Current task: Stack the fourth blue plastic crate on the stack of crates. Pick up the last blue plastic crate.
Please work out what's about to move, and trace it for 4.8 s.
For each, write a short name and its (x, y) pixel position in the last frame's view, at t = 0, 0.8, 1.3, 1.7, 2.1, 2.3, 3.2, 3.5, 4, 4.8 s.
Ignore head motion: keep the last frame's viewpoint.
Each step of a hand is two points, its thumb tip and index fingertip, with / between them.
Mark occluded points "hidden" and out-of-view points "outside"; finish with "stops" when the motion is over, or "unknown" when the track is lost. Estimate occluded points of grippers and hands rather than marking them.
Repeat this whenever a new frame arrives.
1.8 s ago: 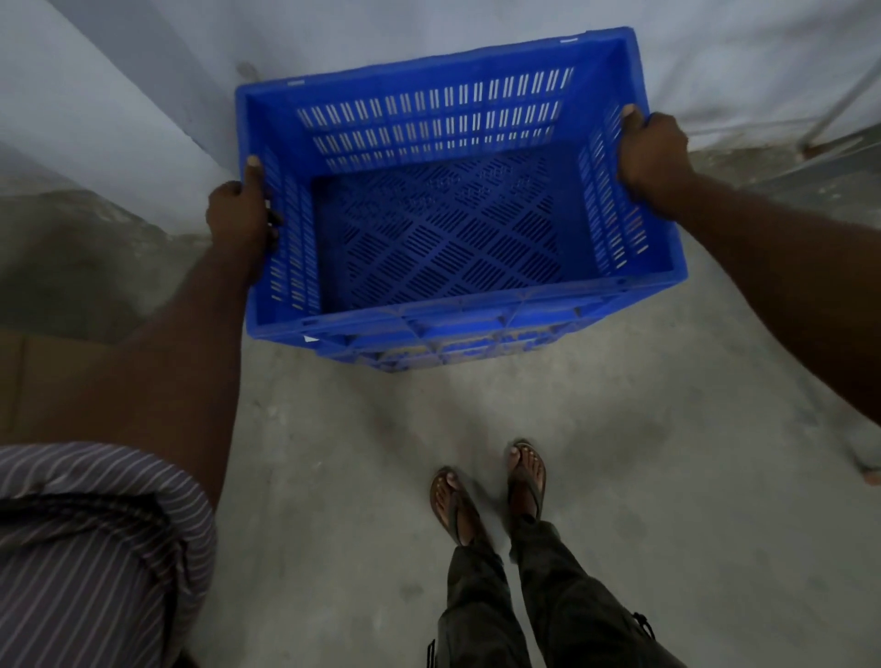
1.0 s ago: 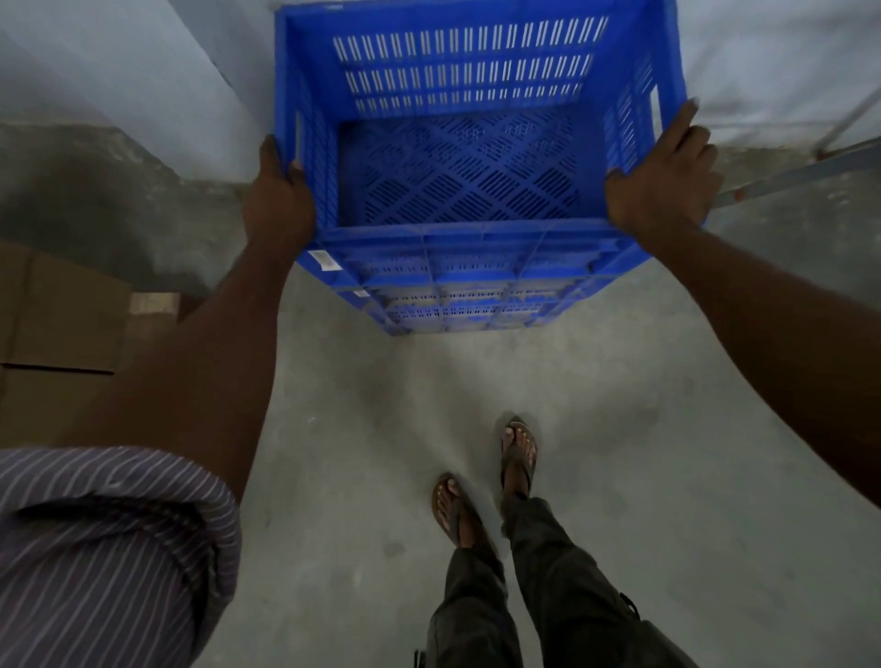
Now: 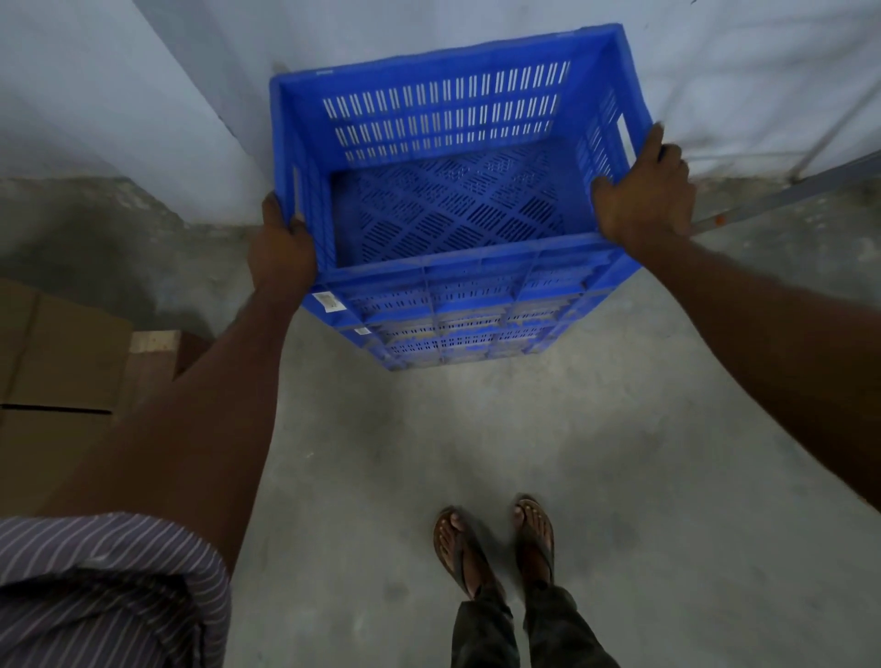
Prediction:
blue plastic crate with lattice bottom: (454, 186) (464, 213) (464, 213) (464, 213) (464, 213) (464, 213) hidden hidden hidden hidden
left hand: (295, 218)/(272, 194) (354, 314)/(317, 267) outside unknown
right hand: (600, 178)/(667, 124) (574, 293)/(596, 238) outside outside unknown

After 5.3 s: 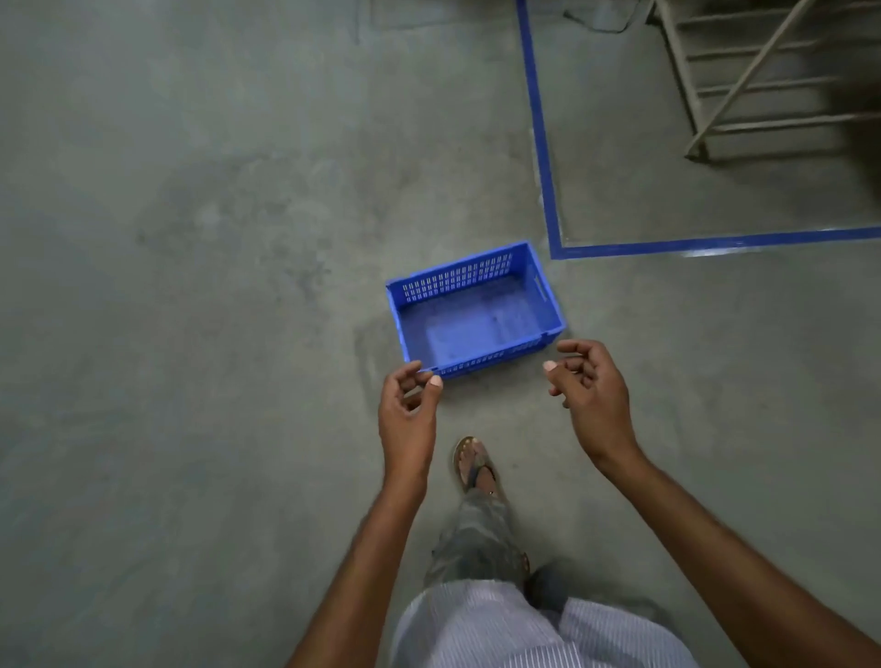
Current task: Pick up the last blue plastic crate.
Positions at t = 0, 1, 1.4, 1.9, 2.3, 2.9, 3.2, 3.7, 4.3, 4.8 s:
blue plastic crate with solid bottom and chipped rim: (475, 311) (475, 311) (481, 309) (478, 285) (479, 271) (458, 243) (448, 251) (433, 272) (462, 294) (453, 283)
left hand: (435, 380)/(422, 368) (400, 322)/(402, 324) (392, 317)/(405, 325) (429, 259)/(437, 281) (469, 226)/(456, 242) (485, 201)/(466, 210) (455, 201)/(433, 211) (416, 208)/(402, 231) (343, 262)/(356, 286) (278, 262)/(307, 295)
right hand: (550, 364)/(557, 350) (468, 305)/(470, 301) (466, 319)/(467, 315) (497, 297)/(498, 292) (526, 287)/(528, 283) (534, 284)/(534, 294) (533, 290)/(515, 301) (533, 276)/(514, 290) (544, 195)/(550, 216) (535, 131)/(547, 169)

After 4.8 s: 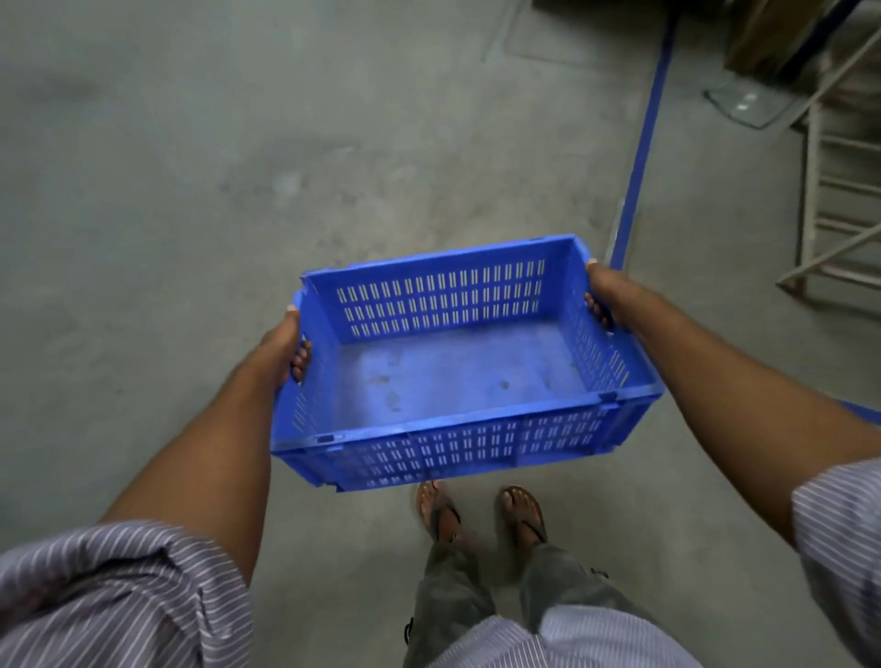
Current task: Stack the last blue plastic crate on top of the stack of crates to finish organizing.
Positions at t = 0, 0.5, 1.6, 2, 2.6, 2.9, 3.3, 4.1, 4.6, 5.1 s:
blue plastic crate with solid bottom and chipped rim: (457, 365) (424, 475) hidden hidden hidden hidden hidden hidden hidden hidden
left hand: (292, 300)/(306, 342) (149, 524)/(218, 563) unknown
right hand: (587, 255)/(584, 299) (555, 270)/(542, 321) outside outside unknown

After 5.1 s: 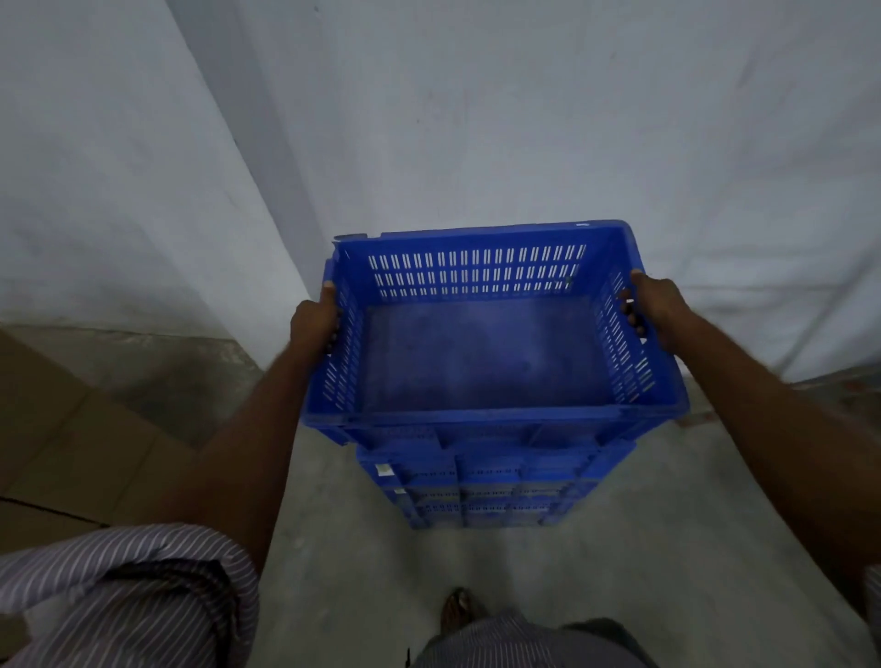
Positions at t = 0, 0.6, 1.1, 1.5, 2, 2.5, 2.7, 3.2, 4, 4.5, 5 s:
blue plastic crate with solid bottom and chipped rim: (487, 342) (486, 319) (494, 332) (498, 341) (498, 342) (499, 350) (502, 347) (509, 351) (492, 370) (496, 356) (494, 351)
left hand: (334, 278)/(342, 316) (348, 287)/(359, 310) (355, 290)/(364, 314) (360, 297)/(365, 320) (359, 299)/(366, 324) (356, 306)/(363, 332) (360, 303)/(364, 329) (362, 350)/(346, 346) (340, 362)/(328, 338) (354, 379)/(336, 321) (347, 374)/(336, 319)
right hand: (633, 273)/(619, 302) (606, 248)/(606, 273) (620, 262)/(626, 286) (627, 272)/(630, 302) (630, 279)/(637, 297) (632, 280)/(641, 297) (633, 276)/(643, 293) (625, 300)/(660, 294) (584, 372)/(631, 338) (445, 409)/(444, 367) (471, 412)/(450, 383)

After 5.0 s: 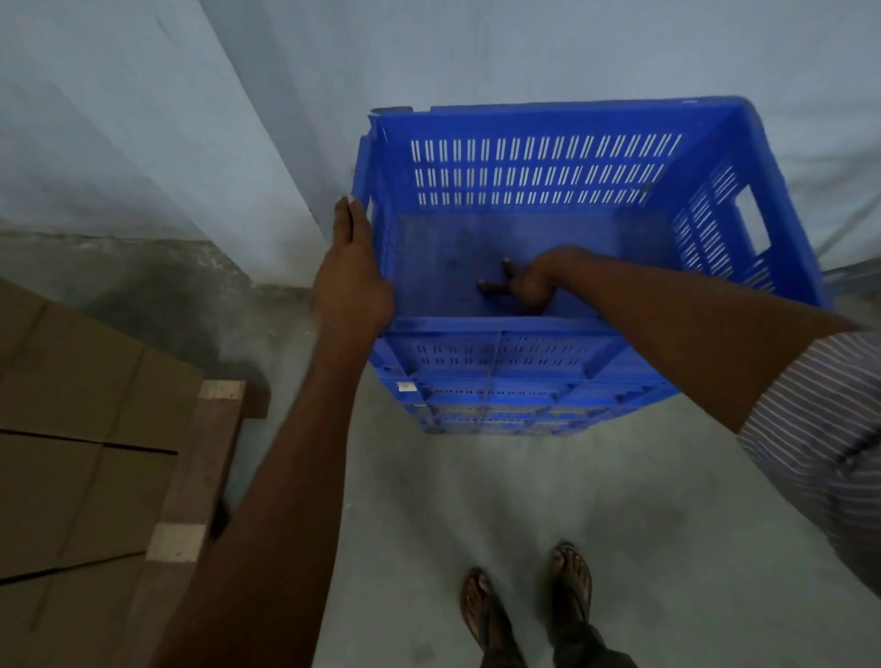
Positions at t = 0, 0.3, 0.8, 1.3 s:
blue plastic crate with solid bottom and chipped rim: (557, 237) (557, 251) (561, 263) (573, 278)
left hand: (372, 272)/(351, 196) (378, 257)/(351, 207) (387, 276)/(368, 241) (426, 306)/(403, 286)
right hand: (518, 314)/(487, 282) (514, 274)/(549, 309) (556, 286)/(589, 330) (625, 310)/(649, 323)

